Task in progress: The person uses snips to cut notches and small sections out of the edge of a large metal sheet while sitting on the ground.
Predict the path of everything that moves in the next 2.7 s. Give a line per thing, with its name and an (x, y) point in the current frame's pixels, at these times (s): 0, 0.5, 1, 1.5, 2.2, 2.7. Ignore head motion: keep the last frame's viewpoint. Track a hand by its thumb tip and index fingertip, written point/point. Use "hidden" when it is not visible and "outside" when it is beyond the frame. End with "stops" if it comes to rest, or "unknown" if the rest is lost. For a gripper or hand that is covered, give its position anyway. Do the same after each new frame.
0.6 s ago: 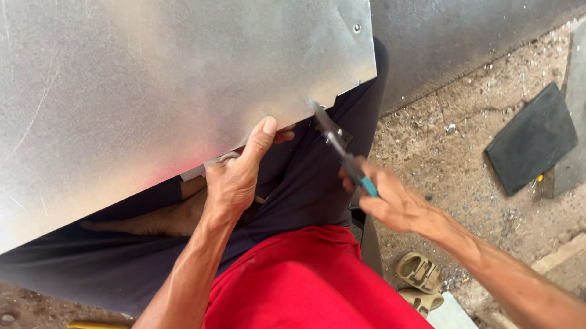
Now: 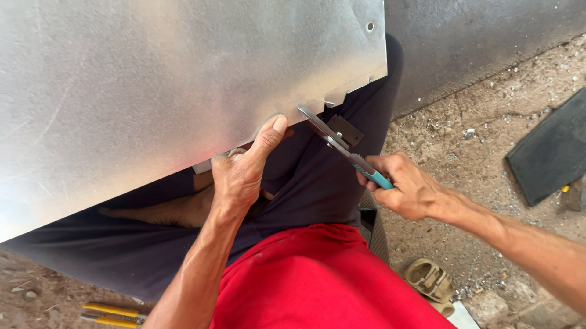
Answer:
tin snips with teal handles: (344, 150) (293, 166) (324, 188) (328, 189) (330, 189) (335, 187)
large silver metal sheet: (183, 80) (171, 83) (125, 94) (133, 87) (135, 87) (141, 89)
left hand: (279, 127)/(279, 119) (279, 127)/(276, 120) (289, 117)/(293, 118) (285, 126)/(283, 121) (317, 114)/(312, 114) (303, 129)/(289, 114)
right hand: (379, 195)/(370, 187) (274, 236)/(267, 208) (335, 229)/(332, 224) (337, 238)/(332, 232) stops

